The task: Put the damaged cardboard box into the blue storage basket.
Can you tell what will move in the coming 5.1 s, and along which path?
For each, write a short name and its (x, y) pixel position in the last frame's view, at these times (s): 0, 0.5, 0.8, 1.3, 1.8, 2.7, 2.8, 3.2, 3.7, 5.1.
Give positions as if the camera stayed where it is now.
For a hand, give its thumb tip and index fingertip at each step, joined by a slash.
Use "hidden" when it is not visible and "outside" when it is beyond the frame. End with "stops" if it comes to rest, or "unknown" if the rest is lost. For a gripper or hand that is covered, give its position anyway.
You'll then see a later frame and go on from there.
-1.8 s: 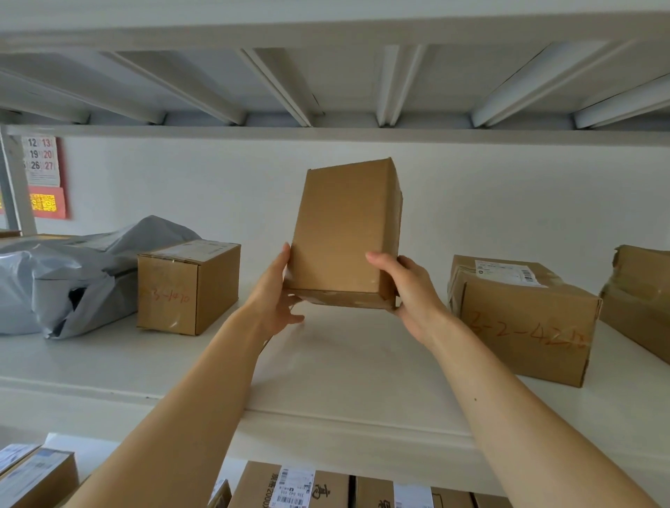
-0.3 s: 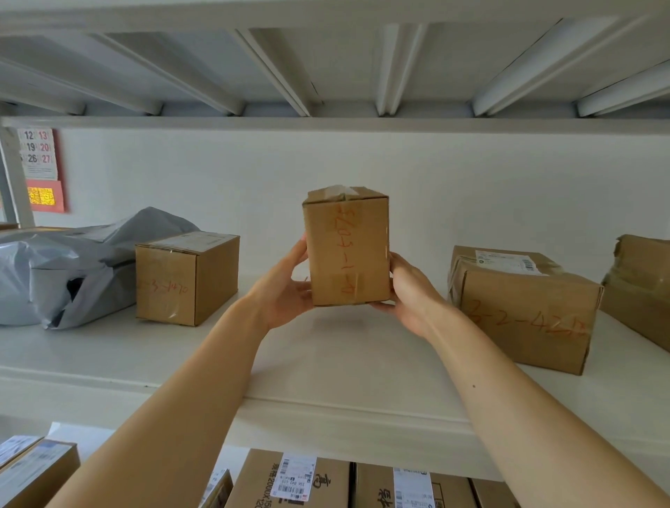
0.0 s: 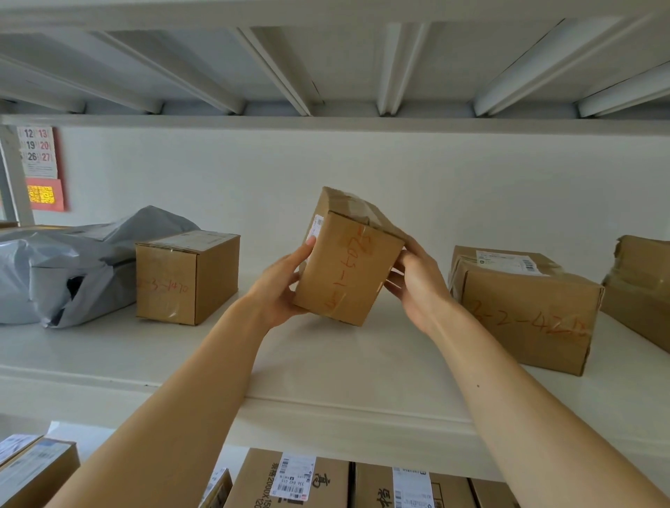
dented cardboard box with white label: (349, 257) (339, 246) (348, 247) (339, 256) (358, 242) (362, 244) (360, 240) (355, 250) (356, 253) (363, 244)
left hand: (318, 239)/(322, 252) (302, 244)/(299, 244) (291, 231)/(316, 241) (273, 222)/(313, 246) (330, 272)/(327, 246) (341, 259)/(314, 230) (333, 242)/(306, 233) (334, 256)/(327, 259) (324, 271)/(321, 261) (331, 239)/(328, 249)
right hand: (394, 256)/(382, 229) (386, 223)/(371, 240) (407, 223)/(381, 236) (420, 224)/(384, 241) (371, 255)/(379, 249) (378, 255)/(375, 241) (374, 244)/(373, 243) (388, 238)/(377, 251) (387, 249)/(385, 254) (403, 239)/(391, 246)

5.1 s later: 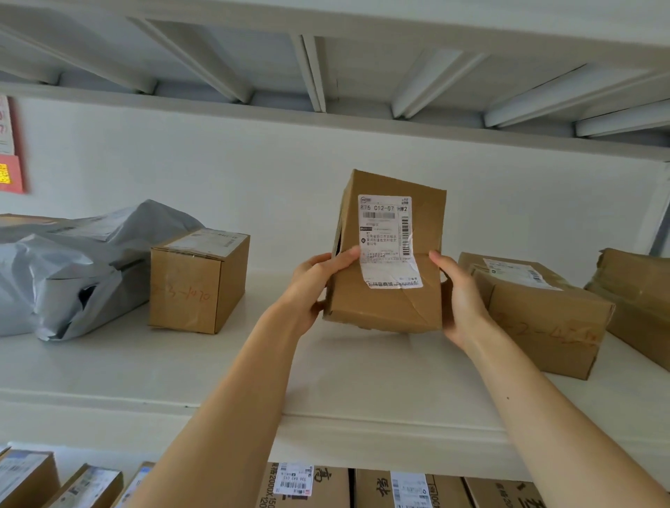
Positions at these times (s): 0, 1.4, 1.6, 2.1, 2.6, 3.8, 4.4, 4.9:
dented cardboard box with white label: (387, 252) (436, 267) (552, 300) outside outside outside outside outside
left hand: (363, 249)/(348, 255) (371, 246)/(416, 262) (465, 274)/(509, 298) outside unknown
right hand: (427, 250)/(411, 254) (500, 268)/(460, 273) (638, 305)/(572, 308) outside unknown

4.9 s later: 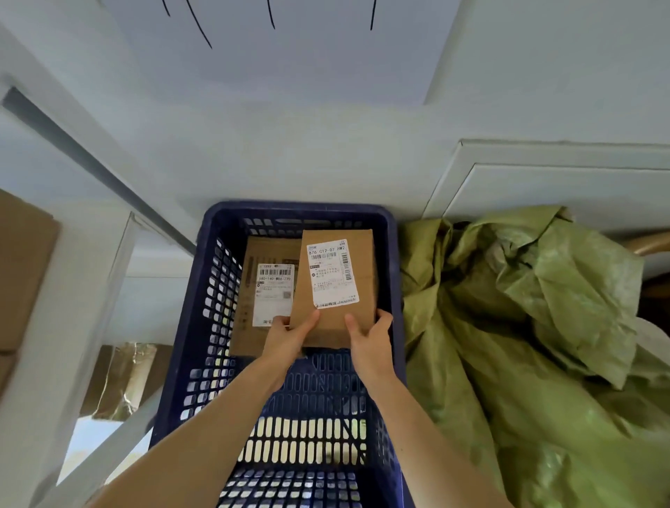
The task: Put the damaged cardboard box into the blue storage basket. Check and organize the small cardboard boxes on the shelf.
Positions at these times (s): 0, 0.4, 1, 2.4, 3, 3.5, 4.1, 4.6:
dented cardboard box with white label: (335, 287) (334, 289) (332, 287) (310, 318) (310, 318) hidden hidden hidden
left hand: (326, 305)/(300, 309) (317, 313)/(303, 310) (308, 328)/(300, 319) outside unknown
right hand: (348, 315)/(375, 308) (351, 313)/(376, 305) (349, 329)/(365, 311) outside unknown

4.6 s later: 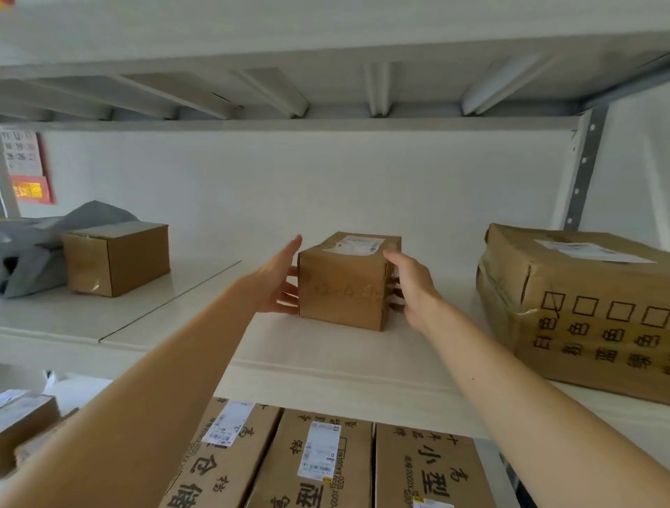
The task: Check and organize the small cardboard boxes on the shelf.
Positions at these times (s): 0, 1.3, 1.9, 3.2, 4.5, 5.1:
small taped cardboard box marked 3-2-42: (349, 280) (325, 219) (322, 232) (304, 229) (301, 229) (301, 235)
left hand: (304, 238)/(312, 277) (288, 233)/(287, 220) (277, 220)/(298, 226) (274, 245)/(265, 215) (261, 222)/(287, 220) (270, 221)/(295, 233)
right hand: (382, 253)/(375, 264) (350, 238)/(355, 245) (346, 245)/(329, 244) (317, 230)/(345, 231) (342, 211)/(325, 220) (328, 205)/(342, 193)

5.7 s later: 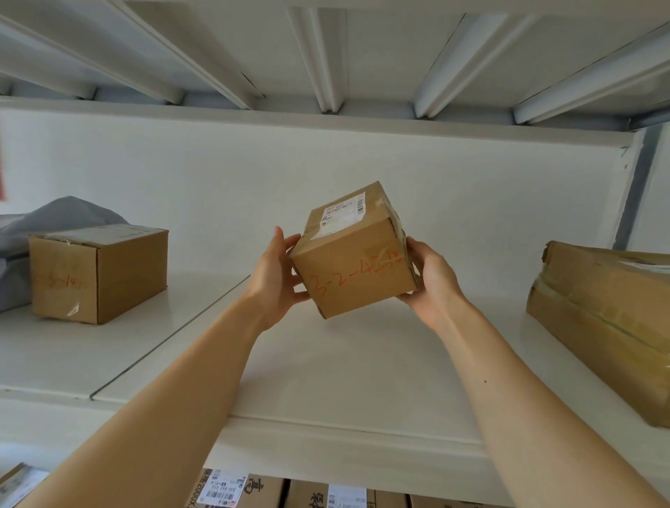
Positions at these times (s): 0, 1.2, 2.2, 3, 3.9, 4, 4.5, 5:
small taped cardboard box marked 3-2-42: (354, 250) (359, 225) (346, 239) (357, 235) (343, 245) (347, 250) (350, 252) (354, 251)
left hand: (278, 230)/(307, 237) (303, 231)/(308, 224) (287, 228)/(311, 230) (297, 233)/(302, 231) (335, 252)/(287, 229) (339, 254)/(286, 227) (348, 258)/(303, 231) (322, 256)/(315, 237)
right hand: (407, 240)/(394, 238) (392, 247)/(395, 240) (412, 292)/(385, 238) (376, 253)/(381, 234) (357, 254)/(384, 239) (356, 256)/(386, 245) (355, 257)/(386, 248) (383, 240)/(395, 212)

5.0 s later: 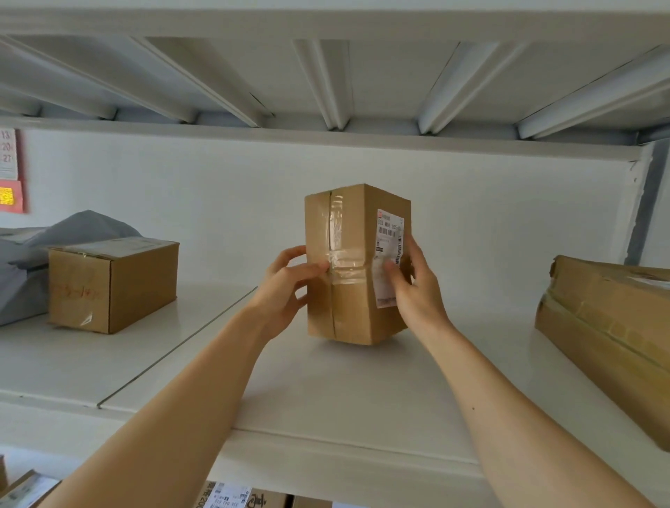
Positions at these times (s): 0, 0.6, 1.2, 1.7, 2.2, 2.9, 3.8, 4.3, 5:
small taped cardboard box marked 3-2-42: (357, 264) (358, 268) (354, 263) (362, 247) (354, 256) (355, 264) (352, 242) (360, 241) (365, 254)
left hand: (326, 269)/(320, 251) (362, 274)/(335, 232) (356, 269)/(344, 249) (332, 243)/(330, 225) (323, 246)/(317, 237) (345, 254)/(317, 225) (340, 248)/(349, 261) (357, 246)/(349, 234) (331, 240)/(321, 243)
right hand: (385, 254)/(398, 226) (366, 252)/(371, 248) (356, 261)/(361, 255) (386, 239)/(377, 242) (394, 234)/(401, 236) (359, 264)/(394, 246) (367, 231)/(368, 228) (363, 246)/(378, 231) (422, 237)/(424, 223)

